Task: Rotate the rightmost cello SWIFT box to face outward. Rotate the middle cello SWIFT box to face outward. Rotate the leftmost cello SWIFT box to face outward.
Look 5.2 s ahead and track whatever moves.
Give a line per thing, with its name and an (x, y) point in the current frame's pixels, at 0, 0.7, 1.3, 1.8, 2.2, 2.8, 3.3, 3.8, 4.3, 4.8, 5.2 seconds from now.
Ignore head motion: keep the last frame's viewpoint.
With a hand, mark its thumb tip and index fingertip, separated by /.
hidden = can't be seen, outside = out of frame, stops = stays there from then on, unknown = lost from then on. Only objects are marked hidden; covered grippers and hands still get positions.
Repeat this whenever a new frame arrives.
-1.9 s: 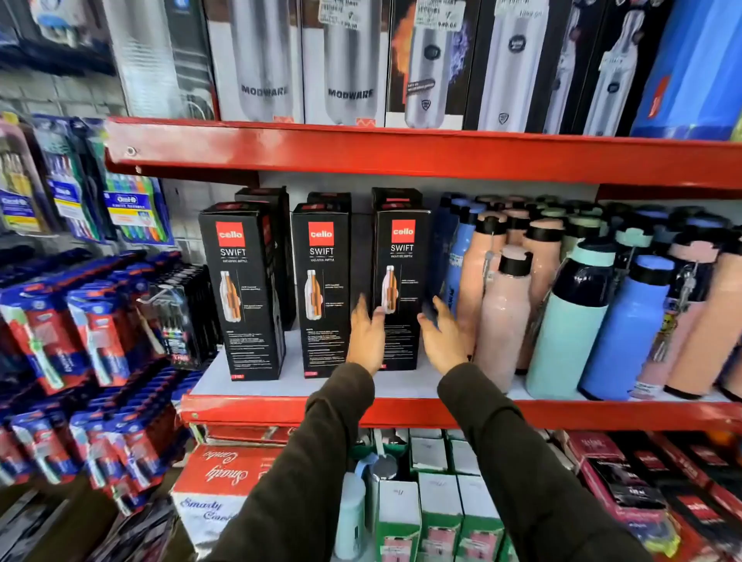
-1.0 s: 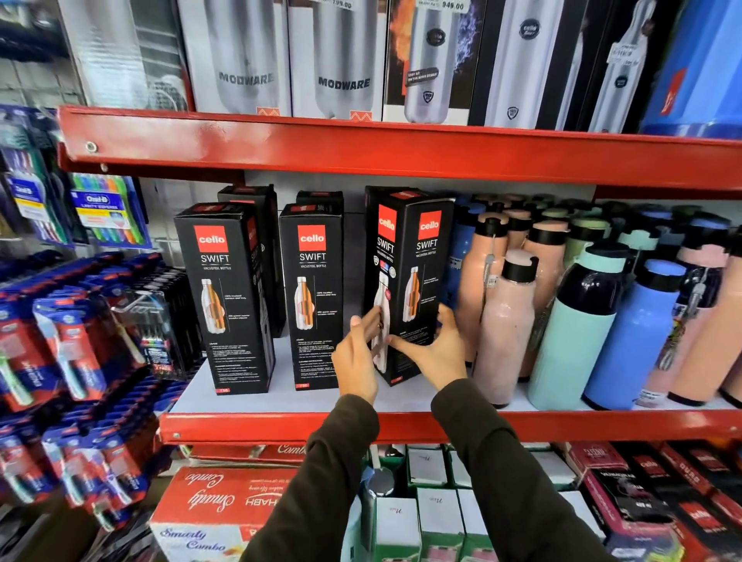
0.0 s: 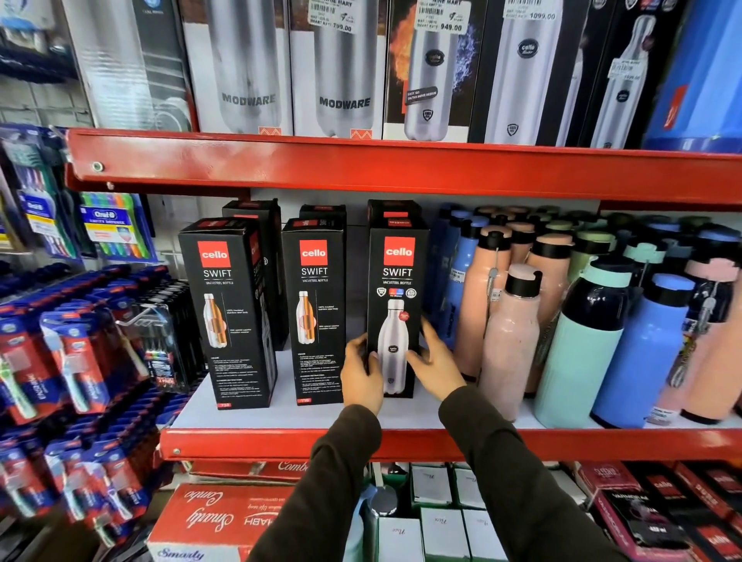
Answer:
left hand: (375, 355)/(369, 339) (379, 363)/(366, 340) (291, 351)/(284, 331) (265, 346)/(291, 335) (273, 351)/(284, 335) (292, 357)/(287, 338) (296, 361)/(290, 341) (260, 371)/(259, 344) (185, 342)/(206, 331) (156, 344)/(203, 345) (183, 341)/(191, 323)
right hand: (406, 353)/(415, 313) (416, 359)/(423, 339) (344, 358)/(350, 333) (307, 374)/(331, 334) (299, 370)/(345, 329) (327, 366)/(342, 318) (339, 366)/(349, 326) (330, 379)/(328, 349) (251, 378)/(266, 338) (202, 376)/(252, 328) (206, 371)/(246, 321)

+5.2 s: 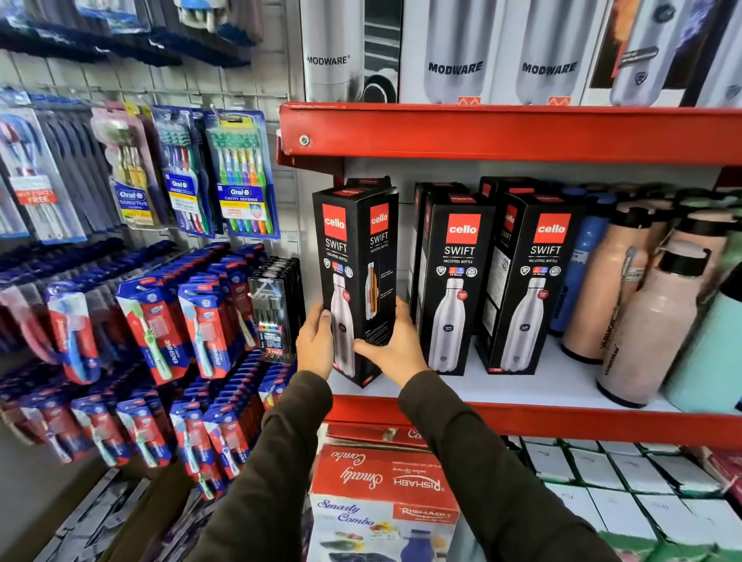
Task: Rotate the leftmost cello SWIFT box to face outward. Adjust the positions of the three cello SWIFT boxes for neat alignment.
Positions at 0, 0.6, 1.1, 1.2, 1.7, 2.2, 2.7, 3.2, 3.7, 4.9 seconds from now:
black cello SWIFT bottle box: (453, 285) (453, 285) (453, 285) (453, 285) (453, 285) (453, 285) (453, 285) (450, 285) (454, 299) (454, 303)
black cello SWIFT bottle box: (357, 286) (363, 284) (365, 284) (365, 286) (365, 298) stops
left hand: (325, 313)/(325, 296) (343, 319)/(342, 301) (339, 320)/(342, 310) (340, 323)/(342, 315) (338, 343)/(337, 333) (335, 355)/(321, 334) (446, 326)/(426, 299) (427, 319)/(419, 311) (428, 338)/(422, 329) (548, 331)/(535, 298)
right hand: (353, 341)/(382, 295) (382, 337)/(390, 288) (382, 319)/(388, 301) (383, 321)/(389, 304) (387, 340)/(392, 323) (415, 342)/(420, 323) (472, 327)/(482, 310) (471, 324)/(473, 311) (478, 343)/(478, 329) (561, 325)/(567, 309)

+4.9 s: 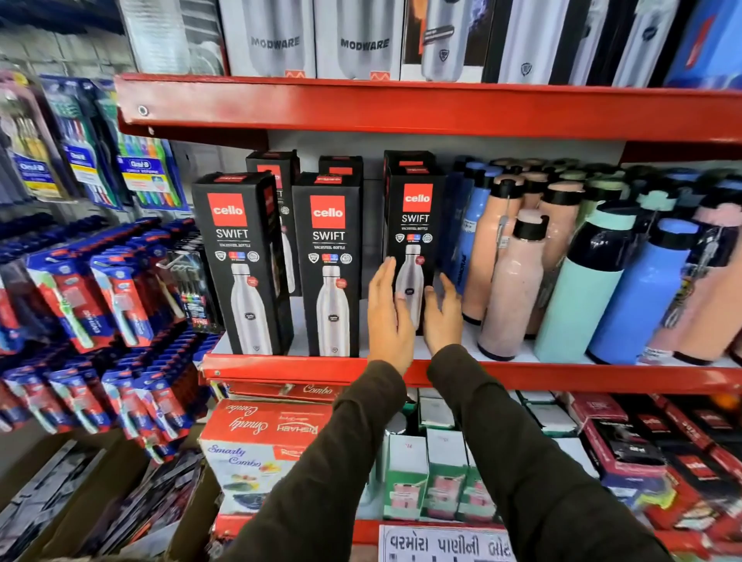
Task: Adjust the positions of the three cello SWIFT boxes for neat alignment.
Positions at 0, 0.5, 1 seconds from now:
black cello SWIFT bottle box: (412, 251) (413, 251) (419, 267)
left hand: (398, 289)/(392, 261) (391, 279)/(386, 274) (392, 299)/(388, 291)
right hand: (429, 287)/(442, 273) (431, 286)/(433, 275) (440, 304)/(441, 293)

